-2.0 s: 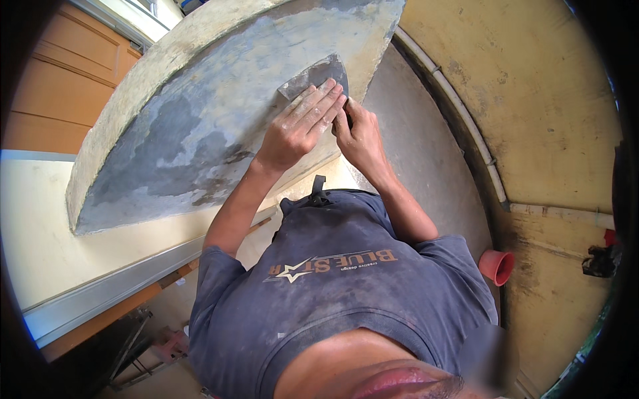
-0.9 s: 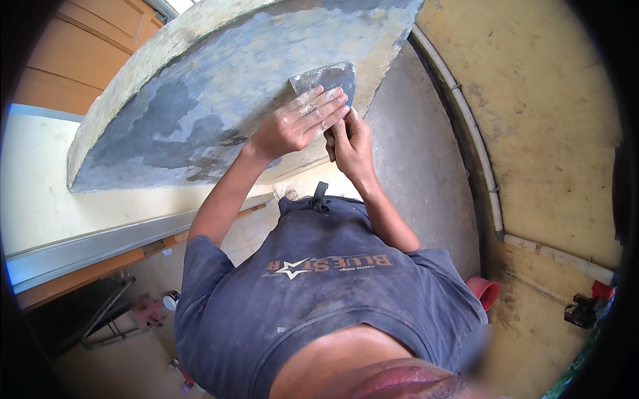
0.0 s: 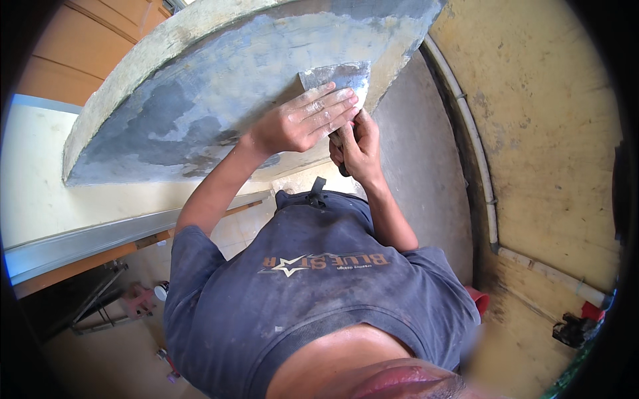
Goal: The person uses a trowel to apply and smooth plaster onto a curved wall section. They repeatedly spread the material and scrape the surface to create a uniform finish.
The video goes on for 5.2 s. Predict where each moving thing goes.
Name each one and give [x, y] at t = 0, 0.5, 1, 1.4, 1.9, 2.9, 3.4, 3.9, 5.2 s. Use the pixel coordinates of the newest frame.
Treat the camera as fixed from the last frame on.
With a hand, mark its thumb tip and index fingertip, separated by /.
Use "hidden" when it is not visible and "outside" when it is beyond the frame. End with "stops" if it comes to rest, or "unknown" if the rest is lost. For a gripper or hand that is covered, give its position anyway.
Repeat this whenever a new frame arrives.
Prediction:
wide metal scraper with dark handle: [339, 95] [334, 127] [341, 103] [344, 99] [344, 156] [301, 141] [305, 135] [306, 130] [313, 129]
left hand: [333, 120]/[356, 107] [331, 152]/[352, 142] [344, 116]/[368, 106] [349, 109]/[371, 95] [335, 151]/[351, 133] [287, 159]/[290, 148] [277, 163]/[285, 162] [277, 160]/[278, 171] [288, 176]/[291, 171]
right hand: [338, 115]/[334, 113] [338, 145]/[329, 143] [344, 123]/[339, 132] [347, 112]/[343, 117] [343, 170]/[343, 168] [295, 149]/[304, 133] [293, 137]/[306, 129] [298, 131]/[321, 116] [304, 128]/[311, 116]

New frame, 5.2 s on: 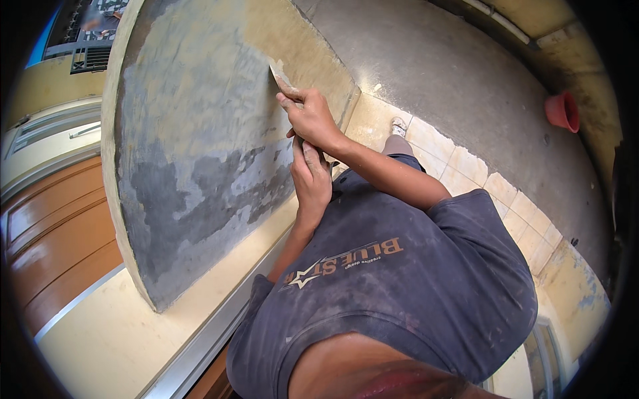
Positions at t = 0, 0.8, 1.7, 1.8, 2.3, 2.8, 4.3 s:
wide metal scraper with dark handle: [288, 90] [285, 86] [288, 73] [294, 58] [283, 72] [282, 66] [277, 58]
left hand: [310, 140]/[312, 135] [311, 133]/[309, 122] [308, 122]/[309, 111] [309, 113]/[313, 105] [311, 126]/[314, 114] [307, 121]/[313, 112] [299, 116]/[310, 107]
right hand: [281, 97]/[278, 84] [280, 89]/[276, 72] [282, 72]/[280, 57] [287, 66]/[284, 52] [281, 81]/[274, 65] [275, 72]/[271, 57] [271, 71]/[264, 60]

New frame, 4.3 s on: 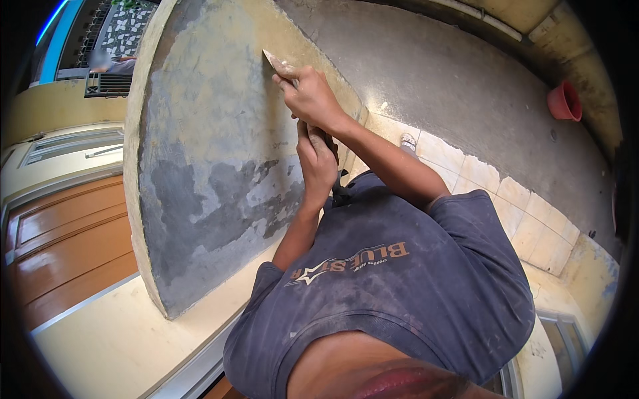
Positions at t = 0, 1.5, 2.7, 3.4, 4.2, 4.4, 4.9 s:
wide metal scraper with dark handle: [285, 74] [268, 80] [272, 57] [272, 43] [273, 31] [273, 34] [307, 40]
left hand: [309, 127]/[318, 119] [301, 126]/[308, 114] [300, 101]/[317, 100] [300, 93]/[317, 92] [304, 82]/[315, 73] [306, 87]/[310, 73] [341, 85]/[343, 74]
right hand: [280, 86]/[273, 77] [273, 84]/[259, 70] [274, 61]/[264, 53] [271, 54]/[262, 47] [272, 39]/[267, 38] [272, 43]/[266, 41] [314, 62]/[314, 42]

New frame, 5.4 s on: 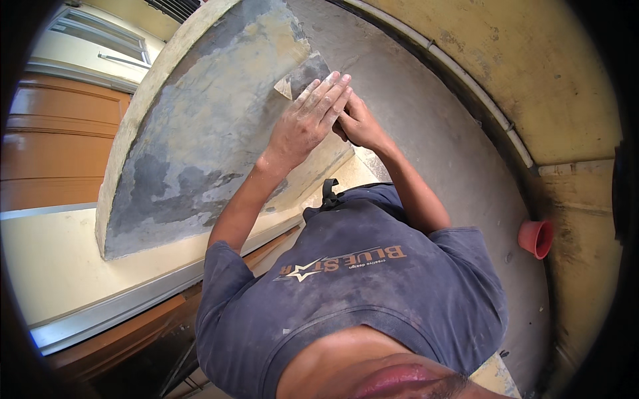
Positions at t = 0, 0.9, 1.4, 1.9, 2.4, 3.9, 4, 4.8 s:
wide metal scraper with dark handle: [316, 86] [303, 59] [309, 72] [301, 61] [313, 153] [297, 70] [299, 73] [284, 72]
left hand: [324, 113]/[346, 89] [310, 73]/[327, 45] [318, 88]/[332, 63] [312, 76]/[328, 47] [317, 172]/[307, 154] [303, 86]/[313, 61] [308, 88]/[318, 65] [295, 89]/[304, 64]
right hand: [329, 101]/[329, 104] [317, 78]/[317, 64] [324, 95]/[326, 82] [318, 82]/[316, 63] [336, 159]/[322, 149] [311, 85]/[312, 92] [313, 90]/[314, 96] [302, 88]/[305, 94]

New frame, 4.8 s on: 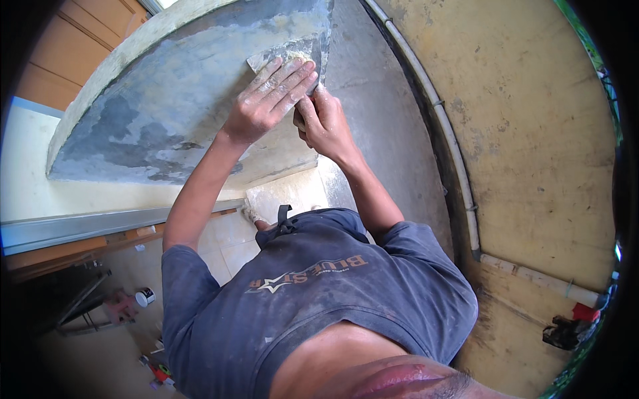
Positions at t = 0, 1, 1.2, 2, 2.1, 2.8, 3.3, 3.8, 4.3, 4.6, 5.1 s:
wide metal scraper with dark handle: [293, 72] [289, 67] [279, 50] [263, 56] [267, 56] [274, 166] [295, 128] [297, 96] [296, 102] [289, 95] [292, 106]
left hand: [293, 93]/[315, 76] [292, 82]/[314, 64] [283, 75]/[304, 56] [271, 82]/[291, 61] [272, 83]/[292, 61] [265, 192]/[268, 175] [286, 147]/[304, 130] [292, 109]/[310, 92] [293, 113]/[308, 99] [287, 108]/[304, 92] [287, 116]/[305, 104]
right hand: [300, 96]/[300, 102] [292, 85]/[293, 96] [289, 78]/[291, 92] [273, 90]/[278, 105] [272, 89]/[276, 101] [285, 178]/[283, 168] [295, 145]/[292, 144] [299, 112]/[297, 104] [297, 117]/[298, 116] [293, 109]/[296, 107] [294, 118]/[295, 118]

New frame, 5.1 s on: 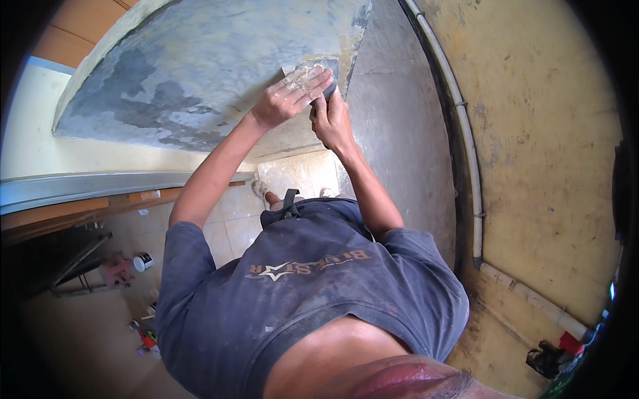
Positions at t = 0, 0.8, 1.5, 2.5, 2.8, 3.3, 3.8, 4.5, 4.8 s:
wide metal scraper with dark handle: [316, 81] [309, 100] [323, 108] [328, 75] [319, 82] [310, 84] [305, 83] [292, 73] [293, 89]
left hand: [310, 90]/[331, 80] [306, 111]/[327, 97] [288, 135]/[292, 111] [314, 90]/[333, 77] [314, 100]/[328, 84] [303, 98]/[316, 84] [298, 97]/[311, 84] [288, 91]/[304, 78] [287, 101]/[306, 88]
right hand: [317, 93]/[318, 94] [308, 108]/[307, 106] [318, 119]/[317, 122] [326, 88]/[333, 80] [323, 99]/[332, 89] [310, 98]/[321, 84] [306, 97]/[313, 86] [293, 92]/[297, 84] [292, 101]/[294, 94]

